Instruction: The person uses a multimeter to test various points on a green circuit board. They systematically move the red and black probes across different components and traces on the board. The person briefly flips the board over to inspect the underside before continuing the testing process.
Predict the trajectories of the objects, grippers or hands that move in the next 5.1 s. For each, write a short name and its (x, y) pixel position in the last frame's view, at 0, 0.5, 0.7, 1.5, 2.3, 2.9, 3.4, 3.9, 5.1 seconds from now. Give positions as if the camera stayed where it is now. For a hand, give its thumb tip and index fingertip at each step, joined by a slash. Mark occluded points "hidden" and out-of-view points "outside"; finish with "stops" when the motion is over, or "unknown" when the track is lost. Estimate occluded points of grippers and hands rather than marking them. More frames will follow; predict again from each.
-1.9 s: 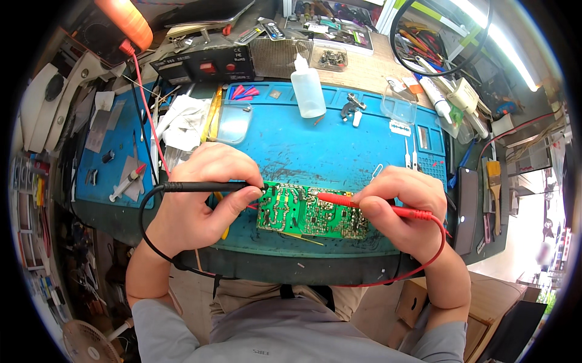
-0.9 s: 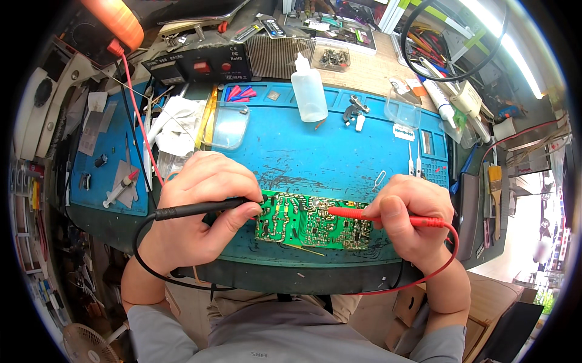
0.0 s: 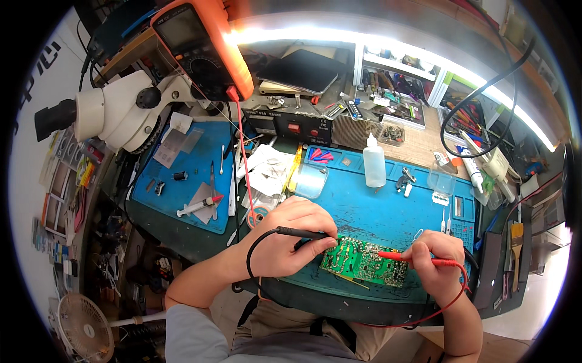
black multimeter probe: (306, 234) (305, 232) (305, 232) (296, 232) (296, 232) (296, 232) (307, 230) (307, 228) (294, 229)
right hand: (415, 243)/(408, 259) (413, 246)/(408, 258) (413, 245)/(408, 258) (409, 245)/(408, 258) (405, 247)/(400, 257) (402, 247)/(400, 256) (405, 247)/(404, 256) (401, 247)/(402, 255) (396, 248)/(399, 254)

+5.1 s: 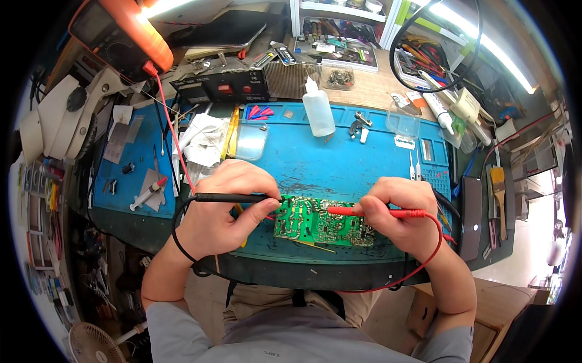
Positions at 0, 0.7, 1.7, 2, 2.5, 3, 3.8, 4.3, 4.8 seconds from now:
green circuit board: (324, 221) (324, 221) (324, 221) (324, 221) (325, 220) (327, 211) (323, 255) (322, 267) (324, 270)
red multimeter probe: (373, 212) (382, 210) (403, 201) (470, 228) (422, 229) (441, 217) (427, 281) (422, 298) (424, 298)
black multimeter probe: (236, 198) (235, 199) (229, 205) (181, 222) (229, 234) (223, 201) (224, 265) (224, 289) (228, 293)
left hand: (275, 203)/(271, 199) (275, 205)/(270, 198) (271, 206)/(269, 198) (222, 192)/(229, 187) (234, 234)/(237, 211) (237, 221)/(242, 200) (227, 262)/(234, 244) (227, 273)/(235, 256) (230, 273)/(236, 257)
right hand: (358, 203)/(364, 209) (378, 189)/(373, 208) (394, 183)/(395, 202) (451, 194)/(435, 199) (399, 234)/(399, 229) (414, 222)/(410, 219) (403, 281)/(402, 266) (394, 295)/(396, 279) (394, 297)/(398, 281)

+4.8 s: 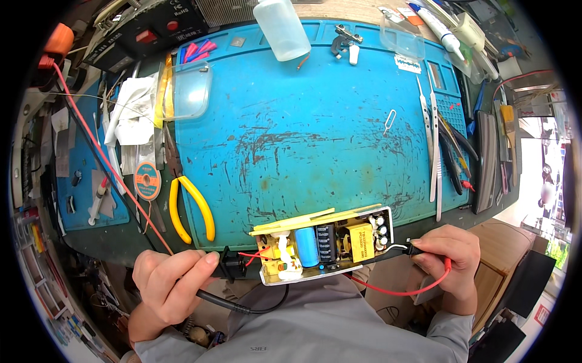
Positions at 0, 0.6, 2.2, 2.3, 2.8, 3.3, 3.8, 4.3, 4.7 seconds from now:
green circuit board: (325, 245) (322, 242) (317, 239) (318, 240) (323, 226) (323, 228) (318, 199) (315, 204) (315, 204)
red multimeter probe: (447, 261) (446, 263) (443, 264) (443, 264) (456, 245) (470, 210) (447, 171) (524, 206) (480, 74)
black multimeter probe: (215, 299) (213, 297) (208, 294) (208, 295) (205, 266) (186, 251) (190, 218) (186, 221) (61, 189)
left hand: (211, 270)/(211, 254) (213, 273)/(207, 256) (208, 270)/(200, 253) (208, 270)/(201, 253) (186, 251)/(192, 223) (177, 235)/(179, 216) (184, 213)/(189, 190) (188, 210)/(186, 190) (62, 196)/(130, 110)
right hand: (411, 259)/(415, 242) (412, 259)/(416, 241) (410, 260)/(413, 242) (410, 260)/(413, 242) (424, 235)/(427, 219) (445, 205)/(436, 193) (423, 170)/(412, 167) (514, 165)/(473, 152) unknown

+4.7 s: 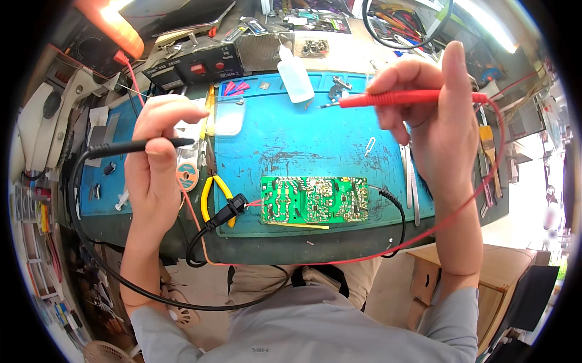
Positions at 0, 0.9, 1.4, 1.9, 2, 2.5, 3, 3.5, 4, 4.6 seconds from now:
red multimeter probe: (409, 97) (381, 155) (377, 163) (375, 165) (374, 168) (365, 173) stops
black multimeter probe: (141, 146) (213, 164) (215, 164) (215, 164) (216, 164) (214, 166) (218, 167) (234, 164) (234, 163) (227, 163)
left hand: (158, 143)/(198, 116) (254, 184)/(249, 172) (257, 186)/(251, 174) (255, 183)/(252, 173) (254, 182)/(252, 173) (253, 184)/(252, 174) (256, 185)/(254, 176) (264, 184)/(264, 173) stops
right hand: (457, 47)/(375, 90) (363, 141)/(344, 161) (355, 147)/(341, 169) (344, 153)/(342, 170) (338, 162)/(341, 173) (325, 170)/(335, 178) (326, 171)/(337, 179) (332, 167)/(344, 178) (333, 167)/(344, 177) (328, 169)/(341, 177)

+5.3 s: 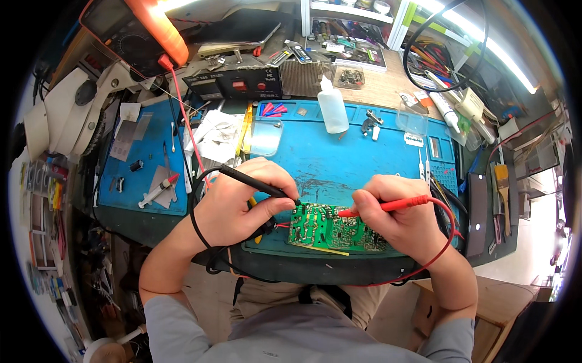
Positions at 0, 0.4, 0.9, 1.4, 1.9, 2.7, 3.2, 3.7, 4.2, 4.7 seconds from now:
right hand: (352, 200)/(363, 208) (352, 200)/(363, 210) (350, 200)/(363, 209) (356, 194)/(367, 207) (355, 191)/(371, 206) (356, 191)/(375, 206) (356, 193)/(374, 206) (356, 193)/(371, 205) (346, 204)/(354, 210) (345, 203)/(355, 210)

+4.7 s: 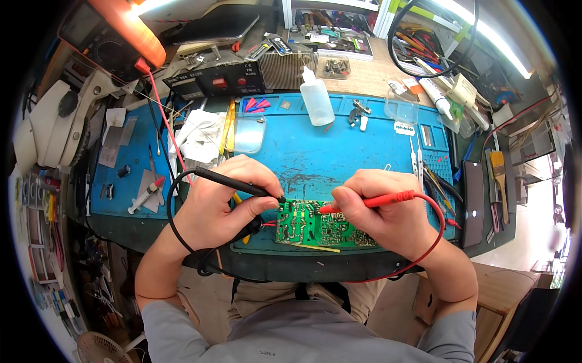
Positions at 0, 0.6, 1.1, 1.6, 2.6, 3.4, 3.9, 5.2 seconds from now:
black multimeter probe: (237, 184) (252, 183) (248, 182) (243, 181) (242, 184) (244, 183) stops

